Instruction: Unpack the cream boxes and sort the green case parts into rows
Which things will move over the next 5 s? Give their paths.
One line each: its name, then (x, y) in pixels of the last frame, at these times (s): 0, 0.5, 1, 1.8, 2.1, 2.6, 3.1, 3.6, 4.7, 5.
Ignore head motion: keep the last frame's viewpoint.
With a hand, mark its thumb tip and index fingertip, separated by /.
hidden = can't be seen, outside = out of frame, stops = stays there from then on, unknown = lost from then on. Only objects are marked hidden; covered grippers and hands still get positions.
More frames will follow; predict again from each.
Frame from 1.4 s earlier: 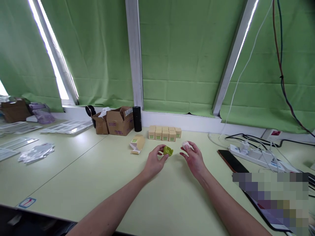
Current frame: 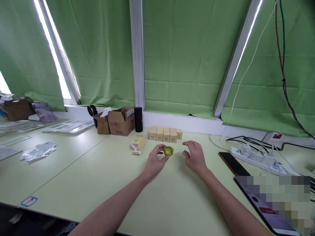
green plastic case cap: (169, 151) (172, 153) (176, 156) (177, 157) (177, 157) (176, 158) (176, 159) (178, 156) (173, 160) (174, 161)
tiny yellow clip piece: hidden hidden (177, 157) (172, 155) (171, 156) (170, 158) (170, 160) (174, 158) hidden hidden
left hand: (168, 155)/(166, 147) (174, 157)/(170, 153) (174, 156)/(173, 155) (172, 157)/(173, 155) (171, 157)/(173, 156) (171, 158)/(172, 159) (172, 159)/(173, 159) (174, 162)/(173, 153) (174, 164)/(176, 156) (174, 164)/(177, 156)
right hand: (187, 153)/(182, 145) (174, 162)/(176, 149) (175, 161)/(177, 152) (177, 162)/(177, 152) (177, 163)/(176, 153) (176, 164)/(174, 154) (176, 164)/(173, 154) (177, 159)/(175, 148) (179, 161)/(173, 159) (180, 161)/(174, 160)

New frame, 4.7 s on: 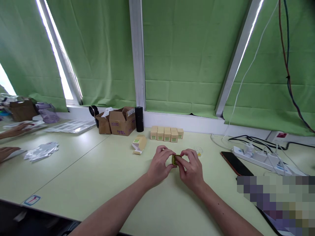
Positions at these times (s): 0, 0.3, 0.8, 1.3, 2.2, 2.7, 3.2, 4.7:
green plastic case cap: (174, 160) (175, 161) (175, 161) (175, 160) (175, 158) (166, 149) (161, 145) (156, 140)
tiny yellow clip piece: hidden hidden hidden hidden (175, 158) hidden hidden (173, 150)
left hand: (175, 163)/(177, 155) (175, 163)/(177, 156) (175, 163)/(177, 156) (173, 162)/(176, 155) (171, 160)/(175, 153) (164, 154)/(165, 146) (161, 151)/(159, 141) (158, 144)/(157, 145)
right hand: (180, 161)/(173, 158) (181, 160)/(174, 159) (181, 160)/(176, 162) (180, 159)/(177, 163) (180, 159)/(177, 163) (179, 161)/(175, 164) (179, 151)/(176, 153) (174, 163)/(172, 165)

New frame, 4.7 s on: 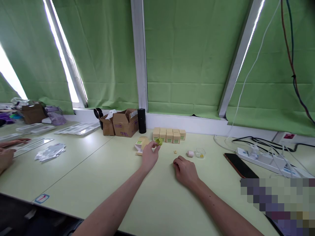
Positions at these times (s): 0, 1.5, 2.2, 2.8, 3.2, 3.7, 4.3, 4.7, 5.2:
green plastic case cap: (158, 142) hidden (159, 148) stops
cream box with green label: (183, 135) (183, 135) (183, 135) (182, 137) (184, 137) (177, 163) stops
left hand: (160, 145)/(159, 147) (163, 153)/(168, 150) (168, 167)/(171, 167) (169, 166)/(171, 167) (166, 158)/(170, 156) (167, 164)/(172, 155) (165, 162)/(169, 161) (171, 168)/(172, 155) (175, 167)/(174, 157)
right hand: (177, 164)/(175, 166) (176, 163)/(174, 165) (187, 138)/(183, 132) (186, 138)/(185, 133) (186, 140)/(188, 132) (182, 170)/(182, 155) (187, 164)/(184, 157) stops

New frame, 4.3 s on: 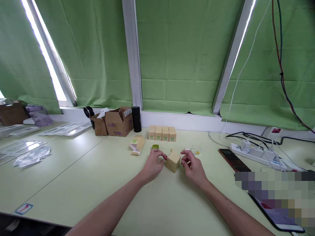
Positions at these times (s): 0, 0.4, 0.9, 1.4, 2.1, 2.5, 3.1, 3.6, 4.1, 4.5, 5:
left hand: (161, 161)/(166, 159) (167, 167)/(168, 153) (171, 166)/(170, 155) (169, 162)/(170, 153) (165, 158)/(170, 155) (166, 161)/(172, 159) (166, 161)/(171, 161) (168, 161)/(171, 162) (170, 163)/(172, 161) (166, 164)/(171, 158) (168, 164)/(169, 154)
right hand: (183, 162)/(180, 155) (185, 162)/(181, 154) (185, 161)/(181, 154) (183, 157)/(181, 154) (180, 161)/(181, 150) (178, 164)/(178, 151) (178, 165)/(177, 152) (178, 165)/(176, 152) (177, 165)/(177, 153) (180, 162)/(178, 154) (185, 154)/(185, 147)

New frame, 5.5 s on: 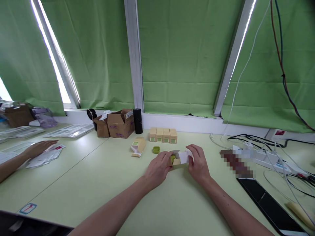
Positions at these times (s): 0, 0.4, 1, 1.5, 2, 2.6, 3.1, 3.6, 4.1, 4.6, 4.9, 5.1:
cream box with green label: (175, 159) (174, 159) (172, 159) (172, 159) (172, 160) (174, 163) (171, 160) (165, 149) (163, 149) (166, 151) (171, 156) (173, 157)
clear case with green cap: (173, 159) (171, 158) (172, 159) (171, 159) (173, 160) (176, 159) (179, 159) (184, 157) (179, 165) (178, 168) stops
left hand: (170, 167)/(174, 154) (169, 166)/(171, 150) (167, 166)/(170, 150) (168, 166)/(170, 150) (170, 167)/(172, 152) (174, 169)/(177, 156) (169, 164)/(173, 152) (164, 156)/(162, 141) (162, 149)/(158, 143) (161, 149)/(165, 150) (166, 151)/(170, 150) (168, 152)/(171, 149)
right hand: (192, 156)/(186, 147) (188, 162)/(176, 155) (182, 165)/(175, 160) (182, 164)/(174, 159) (183, 161)/(176, 155) (179, 161)/(178, 165) (182, 155)/(182, 158) (189, 151)/(189, 155) (180, 157)/(183, 162) (178, 162)/(178, 161) (178, 158)/(178, 156) (177, 158)/(177, 158)

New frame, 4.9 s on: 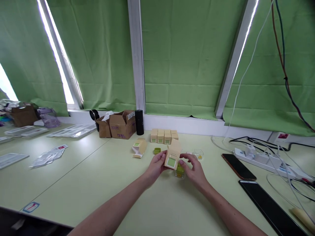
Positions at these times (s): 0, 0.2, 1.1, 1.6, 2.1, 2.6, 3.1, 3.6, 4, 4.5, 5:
cream box with green label: (172, 157) (174, 159) (176, 156) (176, 156) (176, 156) (176, 156) (176, 156) (177, 156) stops
left hand: (167, 153)/(171, 152) (169, 154)/(172, 151) (174, 163)/(174, 151) (174, 162)/(173, 151) (173, 166)/(173, 151) (173, 164)/(173, 151) (174, 165)/(174, 151) (173, 170)/(174, 151) (174, 164)/(174, 152) (169, 161)/(175, 152) (175, 167)/(173, 152)
right hand: (180, 160)/(179, 158) (179, 160)/(178, 160) (181, 158)/(181, 159) (179, 158)/(179, 158) (178, 159)/(179, 158) (181, 157)/(180, 160) (181, 157)/(181, 159) (184, 155)/(181, 158) stops

